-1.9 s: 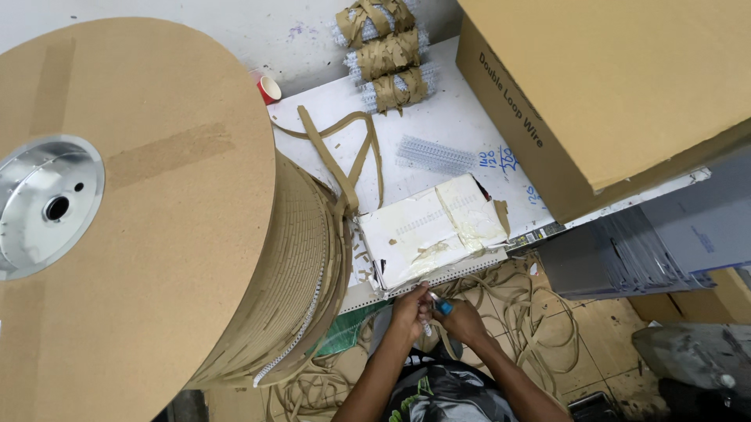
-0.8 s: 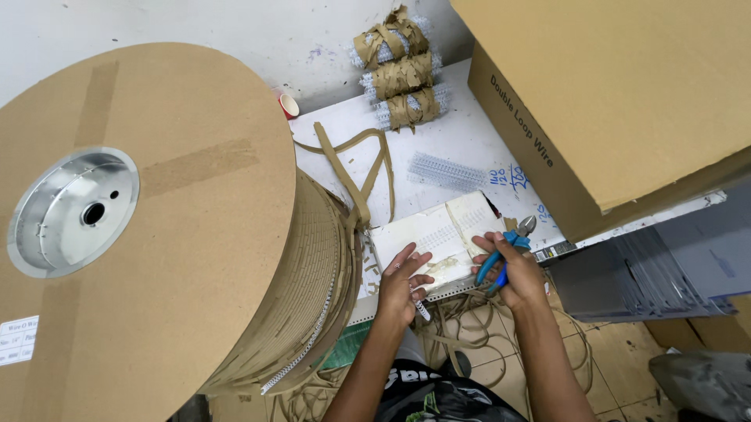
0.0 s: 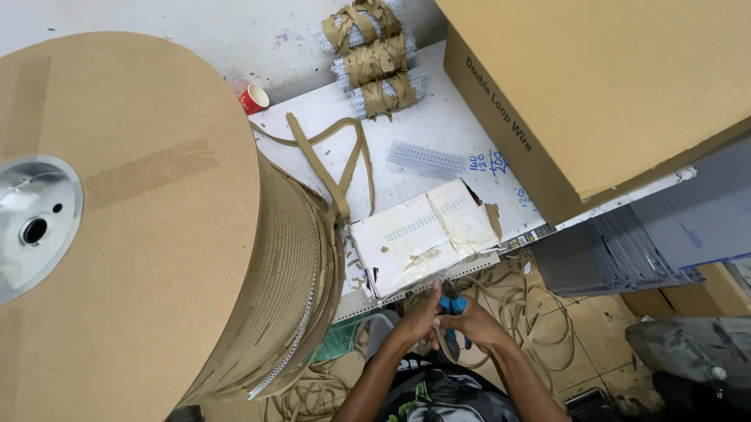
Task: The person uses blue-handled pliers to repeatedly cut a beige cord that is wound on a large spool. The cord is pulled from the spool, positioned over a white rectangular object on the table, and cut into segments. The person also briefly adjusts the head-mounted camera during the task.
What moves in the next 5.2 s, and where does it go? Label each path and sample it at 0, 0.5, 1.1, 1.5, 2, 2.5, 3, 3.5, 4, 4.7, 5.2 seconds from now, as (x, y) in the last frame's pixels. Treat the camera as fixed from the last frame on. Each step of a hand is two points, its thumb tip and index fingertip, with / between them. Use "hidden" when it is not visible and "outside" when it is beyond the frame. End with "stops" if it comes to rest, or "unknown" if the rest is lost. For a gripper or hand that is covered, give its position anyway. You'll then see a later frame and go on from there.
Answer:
blue-handled pliers: (453, 307) (496, 280) (491, 284) (426, 309) (437, 313) (488, 282) (497, 281) (488, 237) (460, 294) (501, 279) (449, 302)
long white double-loop wire strand: (435, 322) (417, 307) (408, 298) (407, 339) (419, 335) (424, 331) (419, 339) (400, 299) (431, 312) (410, 296) (410, 337)
long beige paper cord: (445, 345) (438, 327) (439, 327) (433, 337) (439, 347) (443, 342) (442, 339) (435, 333) (443, 341) (435, 325) (437, 327)
short white wire segment: hidden hidden hidden hidden hidden (449, 282) (456, 288) (424, 227) stops
left hand: (438, 282)/(444, 292) (418, 314)/(416, 326) (410, 297)/(405, 316) (407, 298)/(409, 299) (421, 288)/(423, 296) (418, 289)/(419, 294) (423, 303)/(430, 296) (393, 251)/(390, 235) (435, 279)/(448, 279) (413, 302)/(413, 315) (411, 295)/(420, 303)
right hand: (432, 319)/(437, 319) (479, 265)/(489, 272) (472, 276)/(475, 288) (421, 321)/(420, 310) (424, 312)/(439, 324) (477, 259)/(475, 272) (482, 267)/(483, 271) (471, 227)/(463, 224) (438, 297)/(436, 297) (488, 265)/(494, 273) (439, 308)/(438, 306)

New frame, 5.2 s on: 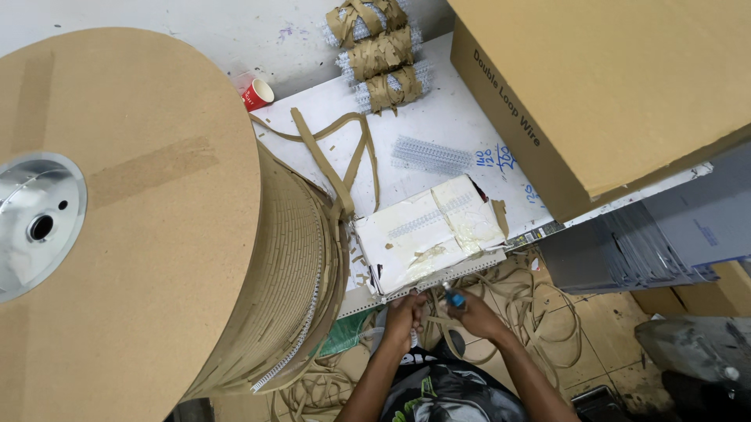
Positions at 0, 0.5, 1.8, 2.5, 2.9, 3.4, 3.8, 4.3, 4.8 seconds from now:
blue-handled pliers: (454, 299) (434, 305) (501, 281) (486, 230) (459, 302) (498, 276) (498, 277) (438, 306) (435, 304)
long white double-loop wire strand: (414, 333) (417, 335) (429, 331) (410, 310) (438, 308) (417, 301) (413, 293) (416, 305) (420, 334)
long beige paper cord: (441, 324) (445, 340) (449, 335) (446, 330) (453, 341) (446, 320) (444, 320) (445, 337) (443, 343)
short white wire segment: hidden hidden (456, 277) (429, 222) stops
left hand: (415, 291)/(424, 299) (416, 297)/(420, 293) (425, 289)/(425, 292) (399, 247)/(407, 237) (440, 277)/(458, 288) (420, 313)/(419, 323) (414, 292)/(415, 312) (412, 288)/(414, 311) (422, 293)/(426, 294)
right hand: (444, 305)/(443, 302) (434, 315)/(428, 307) (488, 264)/(488, 270) (471, 221)/(462, 216) (437, 311)/(438, 310) (481, 263)/(487, 269) (481, 264)/(487, 277) (432, 317)/(433, 299) (430, 314)/(435, 315)

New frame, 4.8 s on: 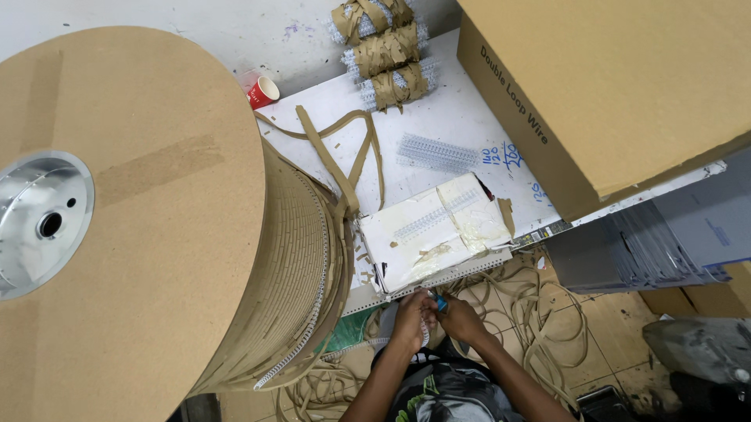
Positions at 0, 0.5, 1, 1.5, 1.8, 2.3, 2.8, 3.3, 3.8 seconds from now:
blue-handled pliers: (439, 301) (477, 293) (507, 277) (511, 236) (498, 226) (485, 283) (506, 274) (482, 293) (441, 300)
long white double-loop wire strand: (424, 331) (429, 327) (431, 331) (425, 309) (420, 298) (457, 292) (421, 299) (419, 293) (422, 320)
long beige paper cord: (446, 340) (449, 330) (450, 334) (448, 327) (445, 325) (451, 328) (446, 319) (446, 322) (449, 335)
short white wire segment: hidden (456, 276) (462, 277) (444, 229) (436, 221) stops
left hand: (426, 290)/(430, 291) (428, 286)/(428, 291) (435, 287)/(438, 290) (416, 255)/(414, 242) (407, 251)/(406, 233) (458, 275)/(461, 304) (427, 310)/(424, 313) (418, 286)/(424, 303) (421, 292)/(426, 295)
right hand: (434, 311)/(438, 312) (459, 286)/(463, 302) (496, 260)/(495, 267) (496, 226)/(487, 222) (483, 218)/(474, 213) (466, 275)/(471, 279) (490, 258)/(501, 265) (468, 280)/(466, 296) (442, 309)/(440, 299)

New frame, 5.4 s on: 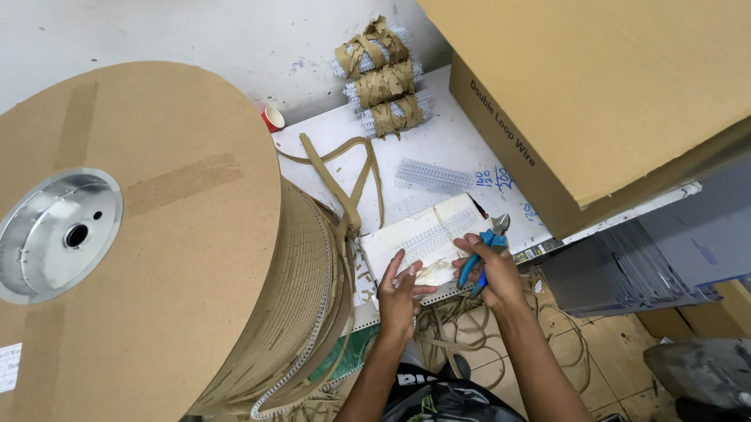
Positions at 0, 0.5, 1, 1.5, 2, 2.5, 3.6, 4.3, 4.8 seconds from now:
blue-handled pliers: (486, 247) (484, 270) (483, 292) (482, 314) (510, 292) (461, 316) (491, 299) (496, 295) (529, 271)
long white double-loop wire strand: (414, 322) (433, 357) (428, 376) (455, 331) (425, 313) (422, 357) (438, 353) (436, 353) (429, 352)
long beige paper cord: (444, 345) (454, 343) (459, 357) (464, 362) (435, 350) (452, 347) (462, 352) (460, 351) (455, 345)
short white wire segment: hidden hidden hidden hidden hidden hidden (453, 295) (456, 294) (471, 281)
left hand: (412, 269)/(402, 251) (457, 304)/(467, 316) (444, 315)/(462, 329) (458, 306)/(472, 314) (428, 323)/(428, 329) (425, 316)/(433, 318) (422, 304)/(423, 308) (425, 306)/(425, 309) (440, 296)/(440, 289)

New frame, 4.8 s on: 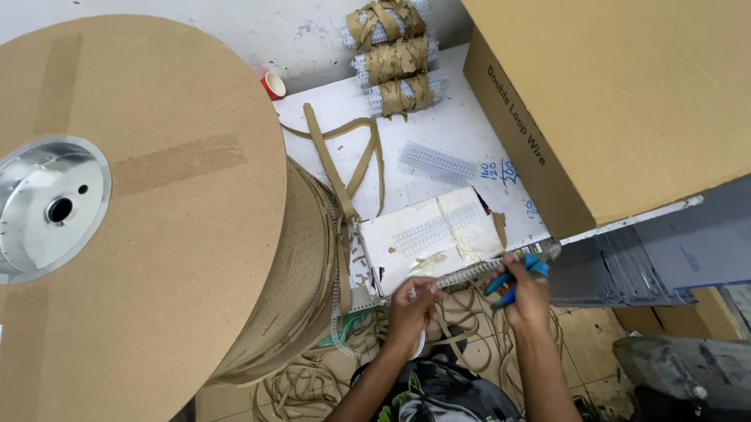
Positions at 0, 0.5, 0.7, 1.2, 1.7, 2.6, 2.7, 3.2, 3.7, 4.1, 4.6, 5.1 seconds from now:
blue-handled pliers: (526, 270) (488, 234) (470, 266) (492, 284) (493, 285) (452, 302) (440, 306) (429, 307) (488, 288) (494, 286) (499, 248) (450, 301)
long white double-loop wire strand: (420, 341) (426, 319) (424, 332) (418, 310) (391, 340) (402, 349) (409, 344) (412, 343) (418, 340) (417, 339) (416, 330) (414, 348)
short white wire segment: (467, 273) (431, 235) (432, 228) (432, 228) hidden hidden hidden hidden hidden hidden hidden hidden
short white wire segment: hidden hidden hidden hidden hidden hidden hidden hidden (448, 281) (453, 282) (435, 240) (433, 235)
left hand: (436, 288)/(436, 281) (409, 255)/(404, 242) (426, 258)/(436, 263) (433, 315)/(424, 313) (411, 294)/(408, 312) (411, 292)/(419, 303) (413, 296)/(418, 296) (420, 288)/(424, 300) (422, 293)/(419, 296) (424, 291)/(427, 296) (413, 262)/(404, 246) (440, 272)/(447, 282)
right hand: (504, 256)/(506, 258) (474, 227)/(466, 226) (446, 277)/(445, 271) (477, 270)/(482, 276) (478, 269)/(483, 276) (440, 306)/(445, 304) (434, 315)/(438, 301) (418, 319)/(431, 325) (479, 268)/(477, 279) (482, 268)/(480, 276) (481, 242)/(475, 237) (431, 312)/(434, 318)

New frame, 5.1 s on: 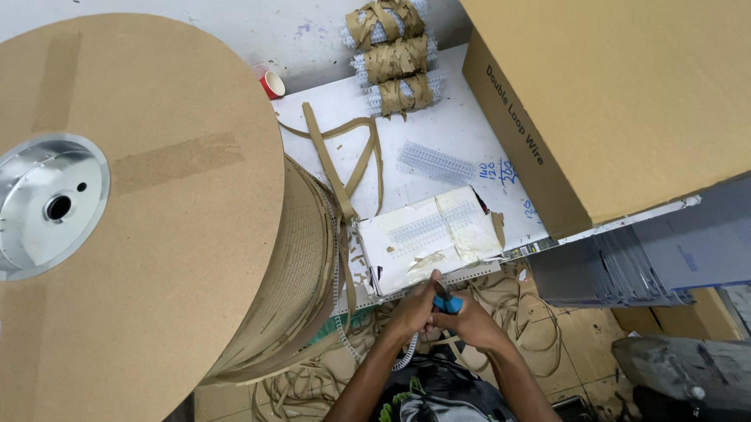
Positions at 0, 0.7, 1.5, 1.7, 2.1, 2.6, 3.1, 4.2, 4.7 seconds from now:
blue-handled pliers: (447, 301) (488, 290) (428, 310) (430, 310) (434, 313) (488, 288) (496, 288) (454, 303) (459, 306)
long white double-loop wire strand: (411, 348) (408, 301) (410, 328) (411, 330) (415, 331) (416, 333) (418, 337) (430, 328) (442, 313)
short white wire segment: hidden hidden hidden hidden hidden (451, 280) (457, 291) (429, 230) (429, 230)
left hand: (437, 273)/(444, 282) (414, 315)/(417, 313) (411, 300)/(415, 295) (411, 300)/(416, 295) (422, 290)/(419, 300) (419, 287)/(415, 299) (427, 300)/(431, 300) (438, 281)/(447, 310) (443, 286)/(453, 312)
right hand: (429, 313)/(431, 318) (477, 273)/(478, 275) (425, 320)/(424, 310) (424, 318)/(423, 312) (426, 316)/(436, 329) (482, 266)/(479, 279) (483, 272)/(483, 277) (432, 316)/(435, 321) (441, 310)/(444, 311)

